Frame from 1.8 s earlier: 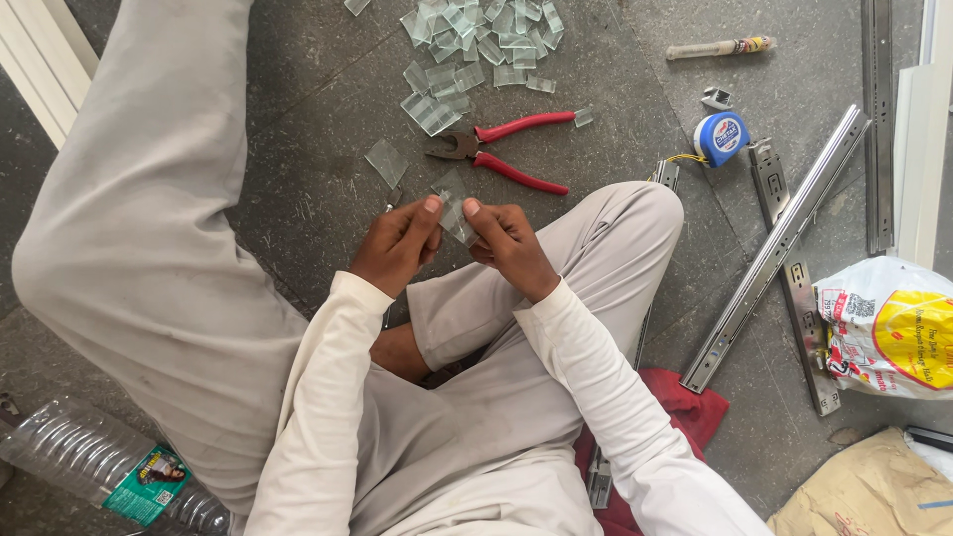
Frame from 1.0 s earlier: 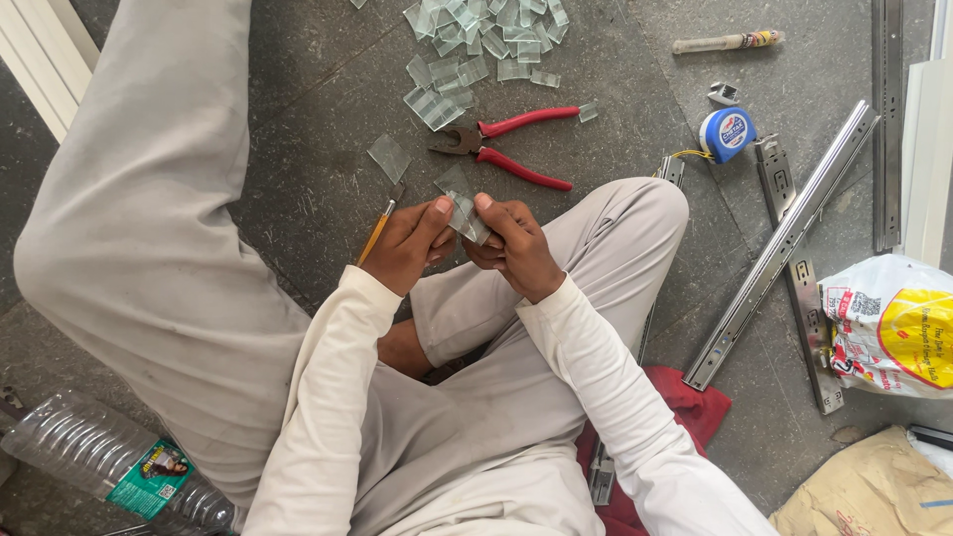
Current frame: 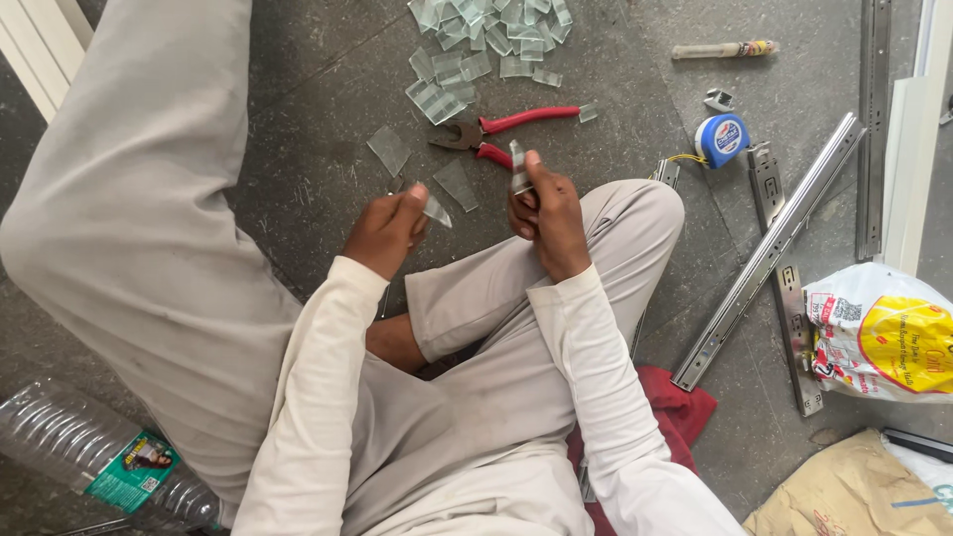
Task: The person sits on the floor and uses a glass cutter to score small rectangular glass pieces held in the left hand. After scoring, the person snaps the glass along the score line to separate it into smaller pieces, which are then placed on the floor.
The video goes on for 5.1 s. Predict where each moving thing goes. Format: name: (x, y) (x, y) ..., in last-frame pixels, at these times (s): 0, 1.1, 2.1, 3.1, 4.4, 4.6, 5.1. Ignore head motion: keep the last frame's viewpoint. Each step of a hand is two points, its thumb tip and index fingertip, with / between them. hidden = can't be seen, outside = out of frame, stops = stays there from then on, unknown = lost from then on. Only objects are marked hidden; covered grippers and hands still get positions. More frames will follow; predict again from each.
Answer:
tapered scored glass strip: (456, 185) (456, 185) (456, 185) (456, 193) (468, 236) (471, 237) (474, 227)
left hand: (421, 188)/(408, 233) (414, 178)/(437, 206) (393, 209)/(375, 137) (443, 175)/(423, 160) (457, 209)/(446, 261) (457, 211)/(452, 260) (455, 198)/(451, 248)
right hand: (533, 156)/(539, 204) (625, 151)/(582, 161) (449, 224)/(478, 204) (479, 206)/(472, 208) (496, 198)/(497, 237) (501, 202)/(494, 231) (512, 191)/(499, 233)

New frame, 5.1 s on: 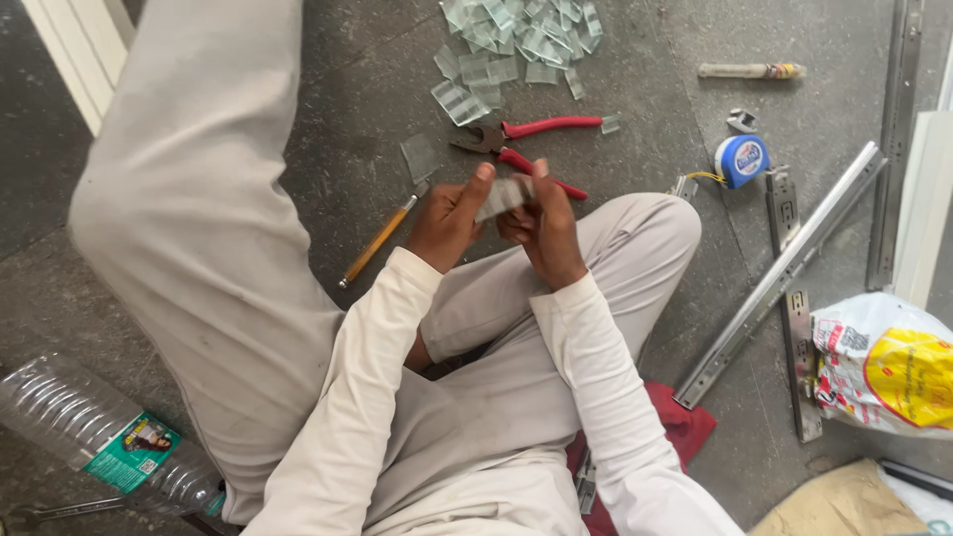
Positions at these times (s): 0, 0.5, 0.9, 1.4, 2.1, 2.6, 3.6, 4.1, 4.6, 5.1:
tapered scored glass strip: (505, 195) (512, 184) (515, 195) (529, 185) (559, 167) (609, 145) (606, 150) (598, 152) stops
left hand: (483, 168)/(473, 223) (497, 179)/(510, 204) (506, 183)/(509, 218) (445, 152)/(492, 204) (462, 159)/(466, 109) (493, 181)/(504, 124) (509, 337)/(606, 284) (518, 352)/(592, 342) (517, 351)/(592, 342) (500, 358)/(560, 351)
right hand: (545, 164)/(526, 209) (530, 176)/(524, 221) (538, 171)/(524, 210) (560, 161)/(549, 206) (598, 153)/(572, 202) (643, 151)/(612, 185) (636, 150)/(609, 186) (628, 151)/(601, 188) stops

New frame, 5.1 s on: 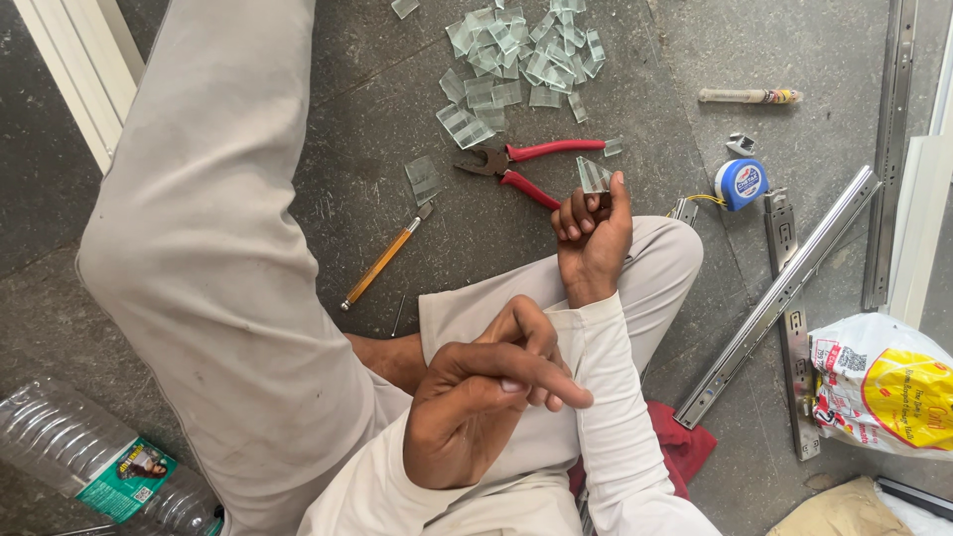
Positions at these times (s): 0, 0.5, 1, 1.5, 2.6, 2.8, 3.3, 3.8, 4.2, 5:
tapered scored glass strip: (593, 176) (592, 173) (592, 172) (590, 168) (584, 165) (584, 164) (584, 166) (581, 164) stops
left hand: (508, 393)/(567, 388) (508, 364)/(527, 283) (523, 360)/(520, 272) (523, 347)/(532, 266) (483, 374)/(553, 375) (487, 373)/(556, 377) (488, 367)/(551, 373) (487, 365)/(546, 378) (488, 362)/(540, 377) (481, 352)/(534, 361)
right hand: (624, 176)/(597, 211) (624, 172)/(598, 207) (624, 170)/(598, 206) (622, 165)/(596, 202) (618, 163)/(592, 201) (618, 163)/(592, 201) (617, 162)/(592, 201) (614, 161)/(588, 200) stops

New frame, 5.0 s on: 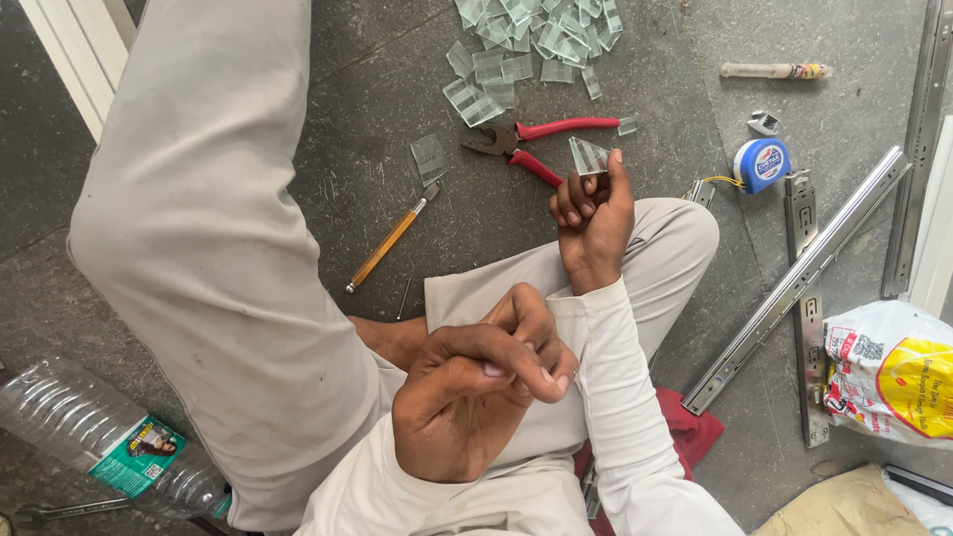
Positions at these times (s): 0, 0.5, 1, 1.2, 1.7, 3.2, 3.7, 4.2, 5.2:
tapered scored glass strip: (588, 156) (589, 154) (588, 153) (585, 151) (584, 150) (574, 152) (571, 151) (573, 153) (565, 149)
left hand: (484, 372)/(537, 385) (488, 367)/(541, 360) (483, 366)/(548, 297) (459, 349)/(548, 281) (440, 312)/(546, 252) (438, 191)/(437, 161) (424, 189)/(430, 147) (416, 215)/(447, 160) (313, 202)/(439, 146)
right hand: (624, 153)/(596, 194) (627, 151)/(598, 191) (625, 149)/(596, 190) (623, 149)/(596, 191) (621, 145)/(596, 190) (609, 146)/(584, 189) (607, 146)/(581, 188) (607, 146)/(580, 188) (599, 141)/(575, 183)

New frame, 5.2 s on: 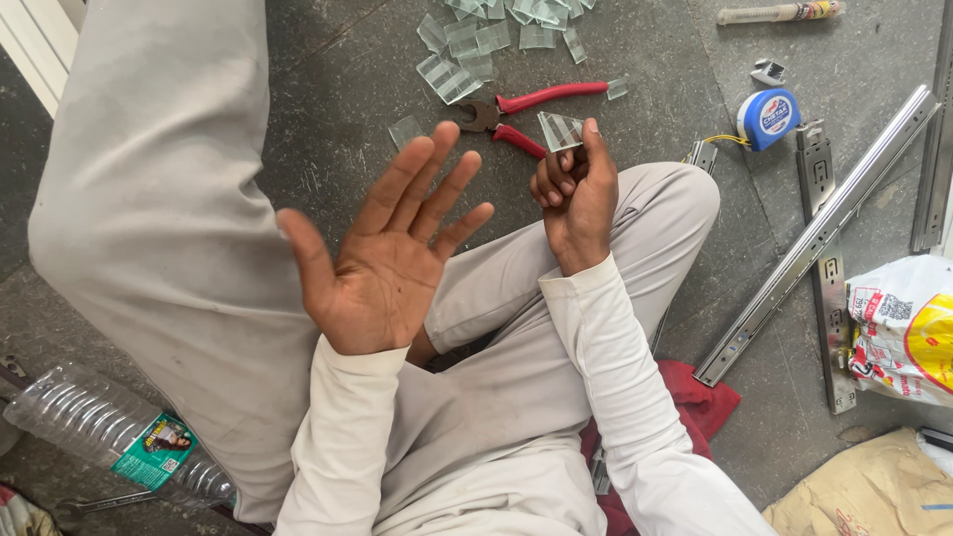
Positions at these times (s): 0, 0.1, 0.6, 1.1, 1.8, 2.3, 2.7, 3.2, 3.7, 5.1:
yellow glass cutter: (355, 254) (355, 254) (355, 254) (355, 254) (355, 254) (368, 224) (463, 102) (489, 116) (489, 134) (504, 142)
tapered scored glass strip: (561, 132) (560, 131) (562, 135) (499, 174) (389, 158) (397, 139) (419, 137) (419, 137) (413, 141) (438, 170)
left hand: (277, 221)/(411, 147) (262, 228)/(404, 140) (235, 266)/(367, 179) (475, 211)/(435, 167) (379, 175)/(348, 161) (389, 167)/(357, 144) (400, 158)/(393, 148) (410, 169)/(383, 149) (414, 174)/(365, 160) (428, 192)/(387, 173)
right hand: (598, 121)/(574, 169) (599, 121)/(575, 169) (601, 124)/(577, 171) (522, 170)/(503, 202) (446, 232)/(434, 199) (431, 215)/(415, 199) (501, 139)/(515, 101) (573, 103)/(556, 106) (579, 103)/(555, 115) (584, 115)/(567, 130)

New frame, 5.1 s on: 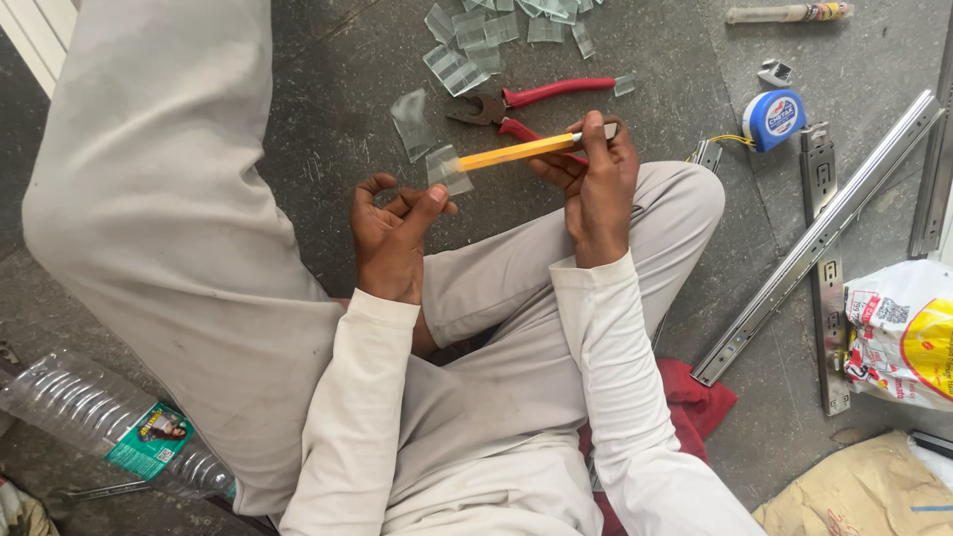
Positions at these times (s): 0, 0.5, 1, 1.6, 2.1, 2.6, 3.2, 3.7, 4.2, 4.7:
yellow glass cutter: (529, 149) (528, 149) (528, 152) (565, 125) (570, 117) (558, 116) (554, 117) (539, 128) (538, 128) (525, 146)
tapered scored glass strip: (447, 170) (447, 170) (446, 165) (424, 167) hidden hidden hidden hidden hidden hidden
small rectangular glass fragment: hidden hidden hidden (342, 87) (342, 87) (345, 107) (402, 154) (424, 143) (449, 146) (437, 161)
left hand: (436, 192)/(394, 171) (436, 191)/(396, 174) (439, 194)/(401, 182) (435, 181)/(387, 162) (325, 103)/(297, 40) (354, 111)/(310, 58) (405, 155)/(386, 147) (429, 161)/(389, 134) (438, 168)/(392, 137) (426, 179)/(395, 139)
right hand: (599, 117)/(580, 132) (603, 113)/(580, 129) (599, 115)/(577, 130) (645, 116)/(618, 122) (654, 114)/(623, 119) (641, 116)/(610, 119) (634, 110)/(602, 117) (616, 99)/(592, 114) (611, 103)/(585, 118) (596, 106)/(571, 125)

